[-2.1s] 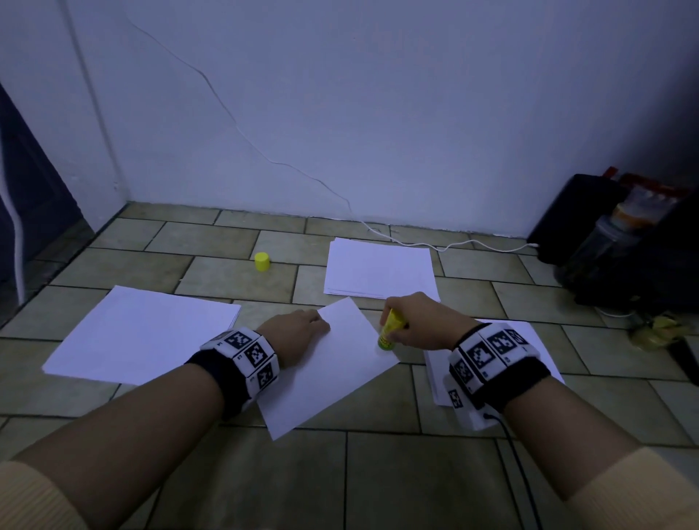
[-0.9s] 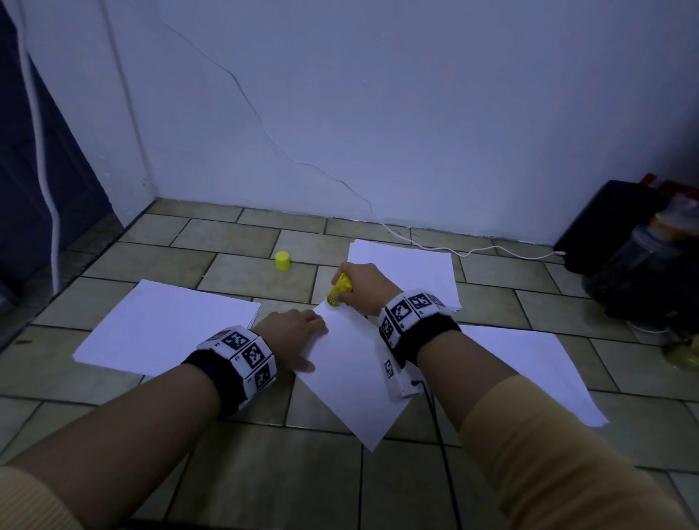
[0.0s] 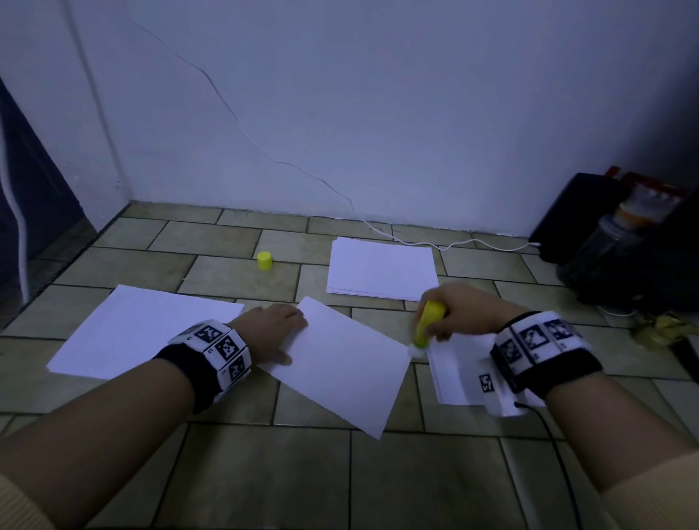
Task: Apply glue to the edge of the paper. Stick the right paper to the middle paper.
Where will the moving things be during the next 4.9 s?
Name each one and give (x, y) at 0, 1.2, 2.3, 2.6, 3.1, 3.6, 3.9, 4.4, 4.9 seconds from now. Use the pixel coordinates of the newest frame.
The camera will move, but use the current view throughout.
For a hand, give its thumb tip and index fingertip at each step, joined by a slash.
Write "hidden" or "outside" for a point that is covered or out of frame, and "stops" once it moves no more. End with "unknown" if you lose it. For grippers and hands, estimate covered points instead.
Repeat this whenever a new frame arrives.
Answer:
yellow glue stick: (427, 326) (286, 264) stops
white paper sheet: (336, 363) (335, 349) stops
white paper sheet: (481, 366) (481, 366) (481, 366) (497, 357) (493, 324) (353, 332) (351, 339) stops
left hand: (293, 356)/(308, 317) (294, 367)/(293, 316) (295, 367)/(290, 319) (295, 380)/(289, 319) stops
right hand: (425, 332)/(418, 322) (286, 279)/(288, 257) (438, 395)/(476, 331) (444, 379)/(474, 332) (487, 328)/(494, 302) (330, 328)/(342, 301) (313, 335)/(332, 312) (316, 340)/(341, 319) (314, 341)/(341, 320)

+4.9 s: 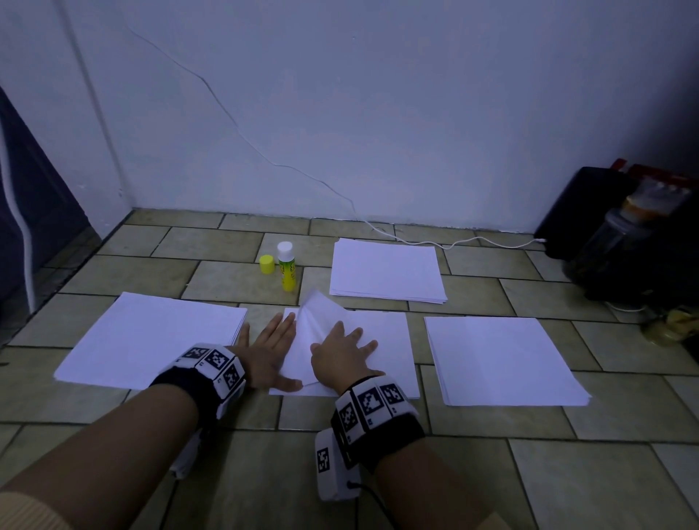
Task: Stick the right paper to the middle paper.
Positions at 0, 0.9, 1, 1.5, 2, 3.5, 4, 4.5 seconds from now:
white paper sheet: (353, 348) (346, 350) (346, 350) (344, 352) (342, 352) (342, 352) (342, 352) (331, 375)
left hand: (302, 386)/(292, 322) (301, 385)/(293, 324) (302, 387)/(294, 322) (282, 374)/(294, 333) (284, 355)/(293, 326) (281, 384)/(289, 310) (279, 391)/(287, 311) (317, 350)/(303, 327)
right hand: (317, 344)/(344, 323) (302, 347)/(322, 342) (298, 359)/(319, 345) (304, 363)/(314, 351) (307, 369)/(317, 347) (304, 371)/(308, 318) (366, 360)/(386, 314) (375, 353)/(381, 334)

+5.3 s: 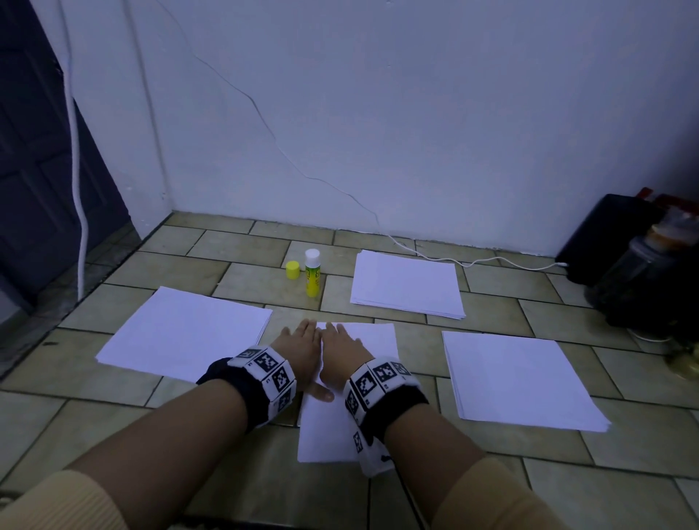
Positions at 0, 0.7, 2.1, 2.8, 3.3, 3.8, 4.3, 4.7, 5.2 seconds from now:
white paper sheet: (349, 390) (348, 385) (356, 372) (340, 409) (344, 397) (354, 404) (354, 374) (363, 364) (361, 362)
left hand: (333, 393)/(319, 322) (331, 378)/(311, 331) (307, 389)/(305, 331) (330, 371)/(331, 354) (328, 394)/(316, 328) (329, 364)/(300, 347) (332, 379)/(314, 338) (331, 377)/(312, 328) (322, 399)/(315, 323)
right hand: (318, 366)/(321, 324) (365, 360)/(382, 337) (374, 342)/(378, 335) (365, 357)/(355, 340) (347, 356)/(335, 329) (373, 352)/(371, 332) (355, 386)/(352, 336) (410, 406)/(403, 329) (408, 403)/(410, 309)

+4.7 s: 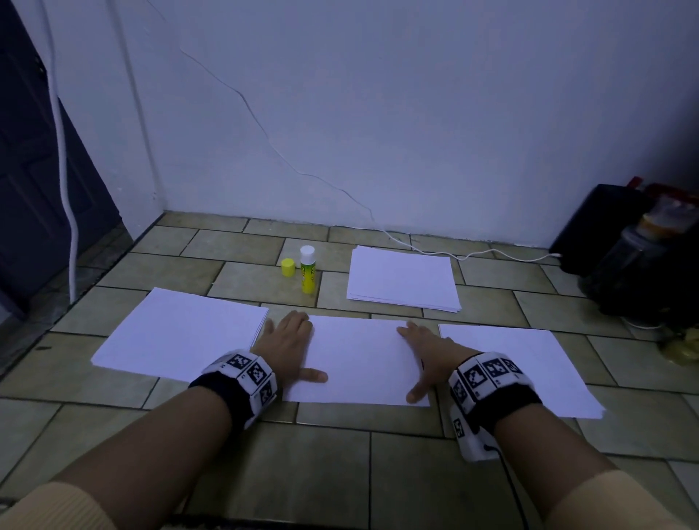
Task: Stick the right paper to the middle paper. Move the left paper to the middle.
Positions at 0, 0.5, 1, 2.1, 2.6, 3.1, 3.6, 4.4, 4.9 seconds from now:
white paper sheet: (360, 360) (358, 357) (362, 349) (400, 277) stops
white paper sheet: (180, 333) (180, 333) (180, 333) (180, 333) (180, 333) (180, 333) (180, 333) (180, 337) (193, 328)
left hand: (329, 373)/(309, 325) (320, 395)/(311, 321) (323, 388)/(307, 315) (328, 379)/(310, 318) (330, 383)/(310, 318) (322, 387)/(305, 322) (289, 358)/(257, 301) (236, 365)/(217, 322) (210, 323)/(217, 307)
right hand: (408, 400)/(400, 324) (406, 397)/(406, 304) (409, 367)/(397, 348) (437, 302)/(430, 284) (436, 298)/(451, 281) (424, 416)/(463, 338) (424, 422)/(461, 339) (425, 424)/(462, 340) (422, 402)/(462, 336)

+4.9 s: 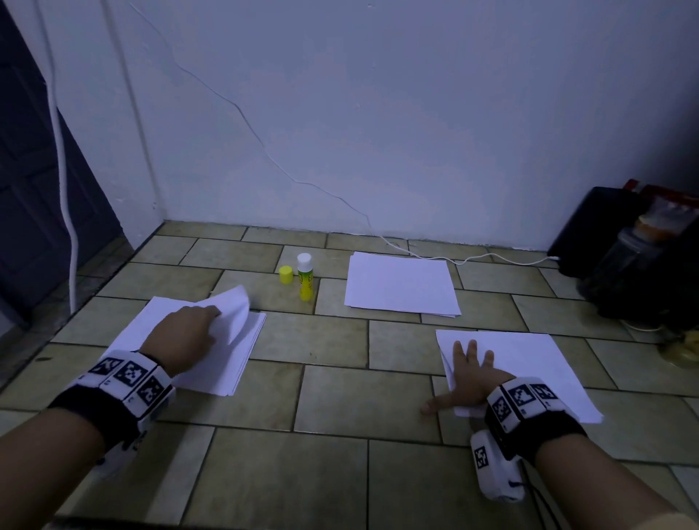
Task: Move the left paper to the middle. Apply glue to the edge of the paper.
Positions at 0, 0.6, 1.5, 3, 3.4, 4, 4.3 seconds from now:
yellow glue stick: (306, 278) (306, 278) (305, 277) (400, 335) (419, 365) (380, 305) (348, 295)
white paper sheet: (191, 337) (333, 364) (333, 368) (340, 361) (337, 368) (347, 376) (340, 372)
left hand: (208, 332)/(215, 315) (372, 380)/(351, 367) (329, 391)/(358, 362) (360, 407)/(363, 348) (341, 369)/(361, 346) (330, 386)/(323, 350) (331, 390)/(319, 353)
right hand: (420, 408)/(460, 340) (431, 357)/(448, 362) (304, 288)/(315, 269) (390, 340)/(395, 324) (409, 365)/(416, 353) (370, 302)/(384, 304) (340, 299)/(350, 295)

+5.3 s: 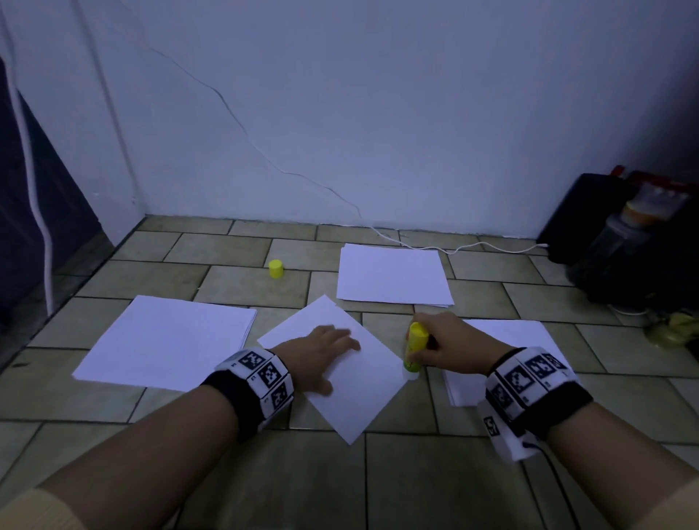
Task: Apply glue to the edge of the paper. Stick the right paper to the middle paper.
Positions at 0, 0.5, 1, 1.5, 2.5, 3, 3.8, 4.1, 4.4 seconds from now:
yellow glue stick: (415, 349) (392, 298) (389, 320) (410, 344) (323, 295) (406, 320) (370, 263) (310, 271) (298, 268)
white paper sheet: (339, 366) (335, 367) (336, 367) (332, 382) (343, 365) (347, 360) (336, 353) stops
left hand: (332, 387)/(358, 341) (342, 385)/(340, 344) (345, 382)/(341, 344) (322, 367)/(358, 336) (321, 362)/(309, 330) (301, 338)/(316, 318) (306, 371)/(299, 328) (314, 375)/(296, 326) (302, 382)/(296, 327)
right hand: (408, 355)/(415, 340) (385, 300)/(395, 294) (384, 325)/(392, 316) (400, 345)/(413, 337) (316, 301)/(326, 288) (397, 328)/(409, 317) (377, 258)/(364, 263) (301, 281)/(309, 270) (298, 278)/(303, 262)

